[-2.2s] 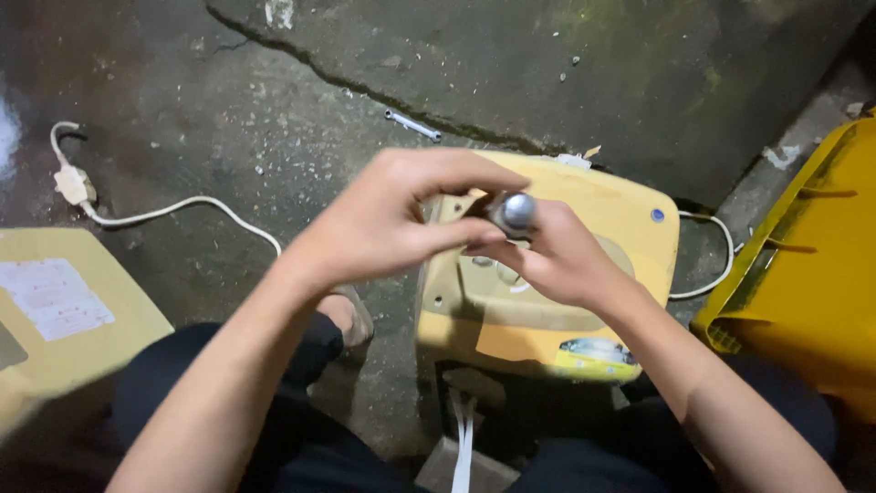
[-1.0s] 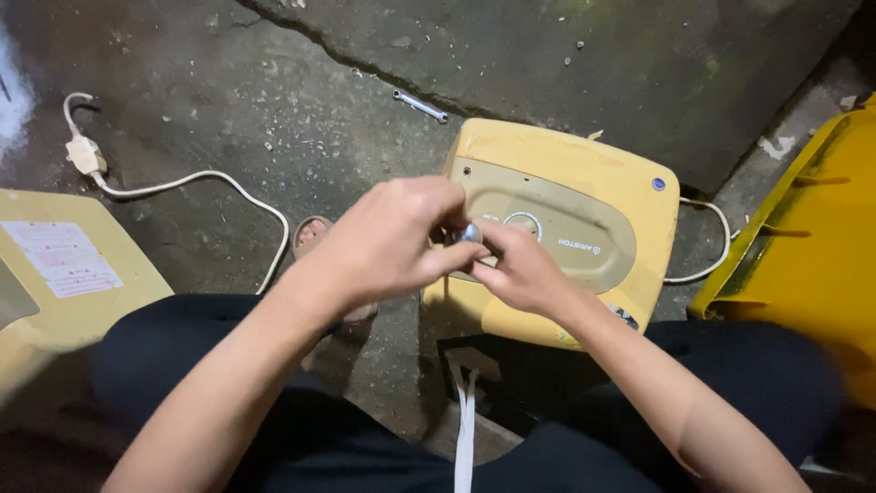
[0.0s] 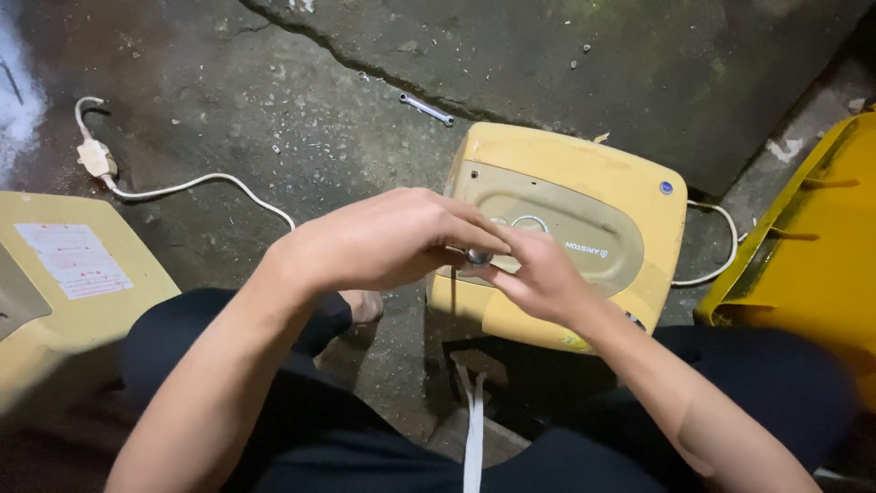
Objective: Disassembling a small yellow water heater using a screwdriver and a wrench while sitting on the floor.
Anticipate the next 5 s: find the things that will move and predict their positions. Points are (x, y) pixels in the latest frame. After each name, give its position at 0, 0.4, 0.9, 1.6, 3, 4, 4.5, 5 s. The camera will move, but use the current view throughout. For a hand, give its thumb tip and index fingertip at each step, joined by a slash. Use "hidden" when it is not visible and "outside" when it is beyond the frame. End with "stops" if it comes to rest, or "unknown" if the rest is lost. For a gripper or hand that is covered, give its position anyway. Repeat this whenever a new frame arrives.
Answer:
screwdriver with blue and grey handle: (474, 256) (475, 259) (479, 250) (476, 262) hidden (435, 232) (446, 241) (458, 254)
left hand: (458, 264)/(489, 262) (469, 270)/(498, 270) (471, 263)/(503, 261) (473, 275)/(480, 263) (450, 225)/(464, 258) (456, 249)/(431, 237) (470, 259)/(466, 232) (461, 268)/(482, 237)
right hand: (464, 269)/(463, 239) (468, 276)/(475, 255) (456, 266)/(484, 250) (465, 272)/(472, 261) (451, 281)/(444, 241) (438, 255)/(433, 221) (436, 262)/(432, 237) (447, 269)/(442, 263)

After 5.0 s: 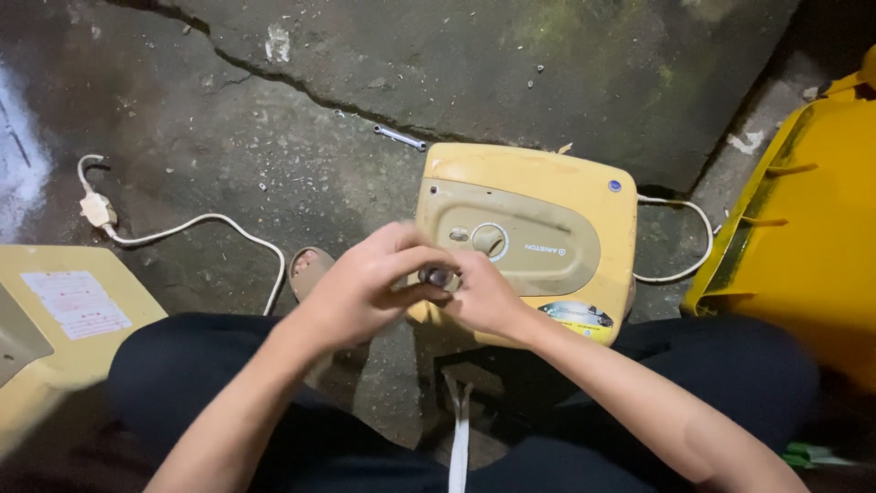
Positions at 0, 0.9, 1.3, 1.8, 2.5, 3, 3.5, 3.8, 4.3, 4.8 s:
screwdriver with blue and grey handle: (437, 277) (432, 261) (436, 254) (429, 271) (429, 268) (442, 255) (441, 253) (434, 247) (435, 247) (448, 256)
left hand: (437, 289)/(453, 259) (438, 289)/(462, 257) (467, 275)/(453, 239) (451, 304)/(459, 249) (447, 292)/(445, 255) (449, 294)/(457, 232) (429, 283)/(468, 236) (453, 277)/(454, 244) (450, 278)/(470, 234) (447, 281)/(471, 223)
right hand: (431, 292)/(425, 287) (437, 286)/(419, 269) (438, 286)/(426, 263) (435, 302)/(421, 274) (429, 293)/(430, 287) (426, 294)/(418, 273) (429, 285)/(420, 269) (432, 287)/(421, 264) (428, 289)/(421, 258) (426, 287)/(418, 272)

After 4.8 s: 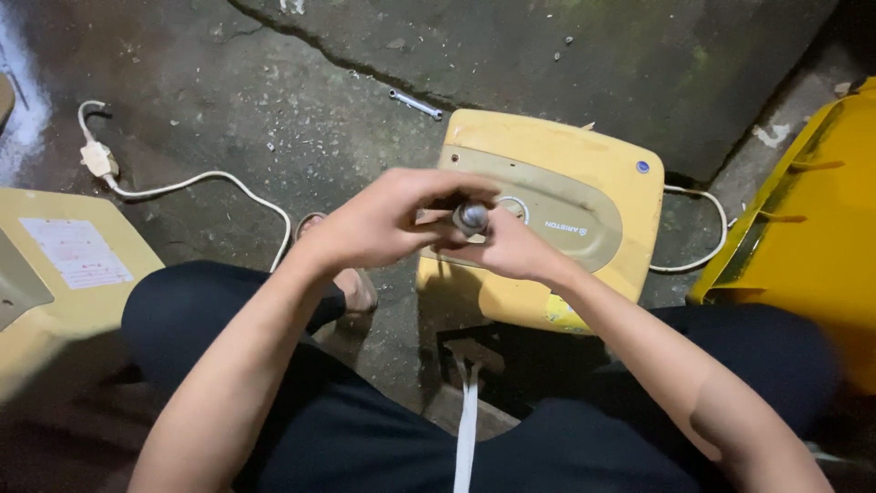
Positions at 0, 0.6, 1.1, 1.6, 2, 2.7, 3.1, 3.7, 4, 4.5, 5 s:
screwdriver with blue and grey handle: (468, 219) (465, 205) (462, 203) (455, 216) (466, 208) (460, 198) (487, 188) (573, 162) (554, 174) (535, 174) (471, 204)
left hand: (467, 243)/(498, 184) (505, 211)/(478, 187) (485, 234)/(492, 180) (466, 243)/(503, 199) (469, 238)/(488, 192) (488, 224)/(461, 177) (444, 169)/(439, 180) (418, 243)/(421, 237) (423, 237)/(426, 232) (427, 240)/(422, 230) (477, 200)/(483, 145)
right hand: (441, 251)/(434, 235) (456, 246)/(442, 240) (458, 241)/(445, 230) (446, 251)/(439, 225) (459, 255)/(442, 238) (448, 244)/(435, 227) (456, 209)/(457, 187) (549, 181)/(558, 176) (543, 194)/(546, 179) (523, 193)/(522, 185) (457, 233)/(457, 223)

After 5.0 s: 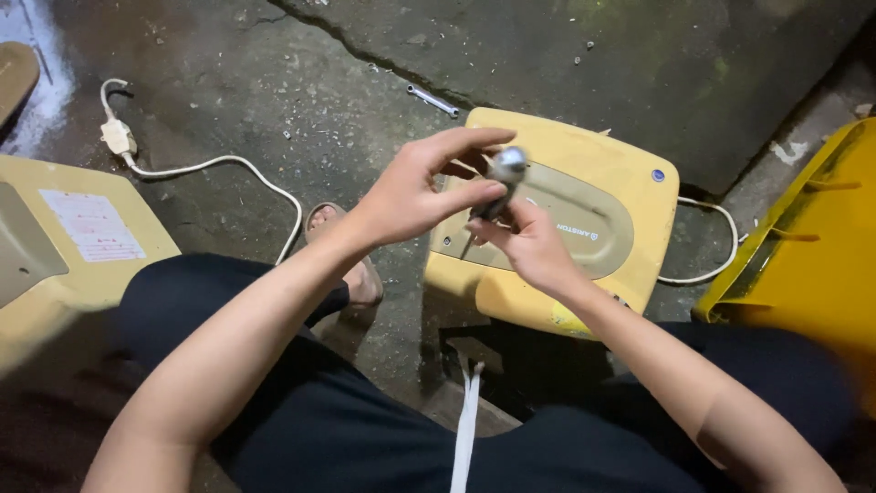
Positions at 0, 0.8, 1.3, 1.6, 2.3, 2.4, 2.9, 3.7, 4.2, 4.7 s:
screwdriver with blue and grey handle: (493, 197) (466, 200) (464, 199) (465, 199) (452, 202) (451, 201) (450, 211) (443, 209) stops
left hand: (501, 192)/(510, 138) (477, 215)/(487, 179) (476, 214)/(486, 178) (476, 215)/(487, 178) (463, 216)/(471, 182) (461, 217)/(471, 184) (455, 226)/(469, 196) (443, 214)/(466, 186) (432, 199)/(456, 170) (436, 210)/(459, 180)
right hand: (475, 227)/(475, 217) (449, 236)/(448, 215) (447, 233)/(443, 212) (448, 231)/(442, 208) (436, 231)/(434, 210) (434, 230)/(434, 211) (439, 238)/(447, 222) (431, 233)/(433, 214) stops

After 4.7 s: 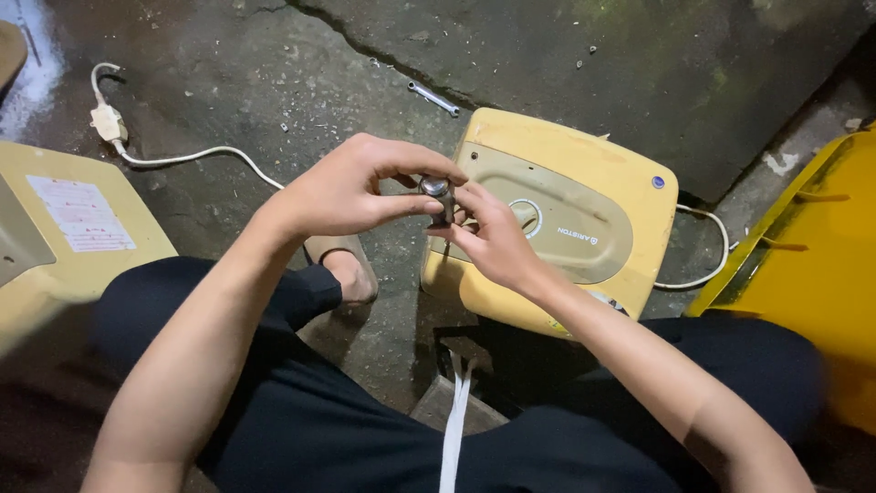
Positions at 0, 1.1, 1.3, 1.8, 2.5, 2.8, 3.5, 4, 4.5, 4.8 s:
screwdriver with blue and grey handle: (439, 201) (444, 200) (443, 198) (443, 195) (457, 216) (461, 199) (458, 209) (466, 208) (458, 191) (461, 177)
left hand: (435, 208)/(459, 178) (443, 207)/(463, 175) (443, 204)/(465, 171) (435, 196)/(473, 164) (461, 229)/(492, 201) (485, 225)/(470, 188) (453, 225)/(495, 200) (459, 220)/(478, 184) (477, 206)/(473, 168) (496, 185)/(461, 163)
right hand: (430, 224)/(430, 205) (438, 226)/(438, 214) (438, 225)/(436, 207) (429, 221)/(437, 191) (451, 236)/(448, 225) (463, 243)/(445, 235) (462, 239)/(462, 232) (470, 238)/(460, 235) (461, 235)/(455, 226) (466, 247)/(457, 224)

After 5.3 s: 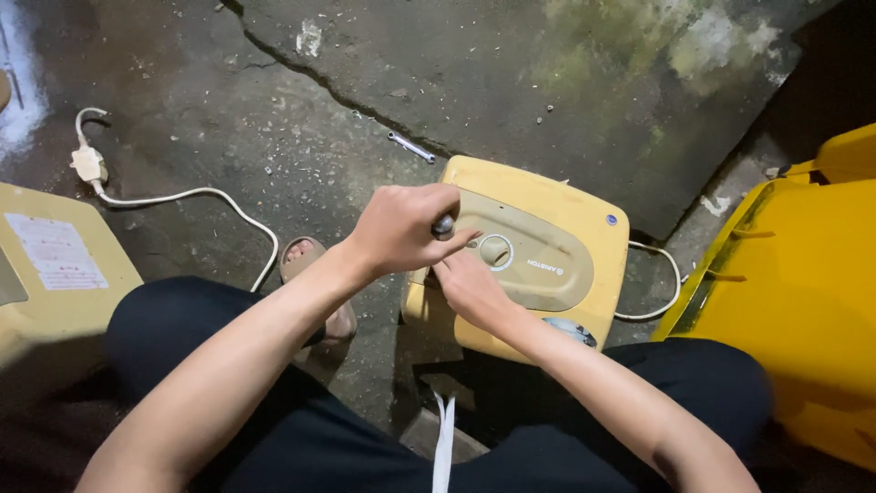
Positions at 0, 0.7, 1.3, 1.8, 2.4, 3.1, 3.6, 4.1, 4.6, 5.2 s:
screwdriver with blue and grey handle: (442, 229) (382, 125) (401, 122) (411, 117) (427, 132) (430, 146) (457, 173) (464, 167) (450, 163) (462, 163)
left hand: (471, 234)/(443, 220) (345, 29)/(335, 61) (339, 16)/(338, 54) (446, 87)/(415, 86) (469, 134)/(439, 128) (460, 144)/(435, 138) (483, 143)/(444, 162) (477, 170)/(475, 153) (461, 167)/(467, 154) (477, 169)/(470, 159)
right hand: (454, 282)/(433, 255) (469, 233)/(457, 237) (560, 192)/(547, 185) (524, 198)/(492, 211) (503, 240)/(478, 252) (487, 264)/(464, 274) (477, 272)/(464, 286) (494, 229)/(471, 235) (517, 216)/(495, 221) (491, 217)/(488, 204)

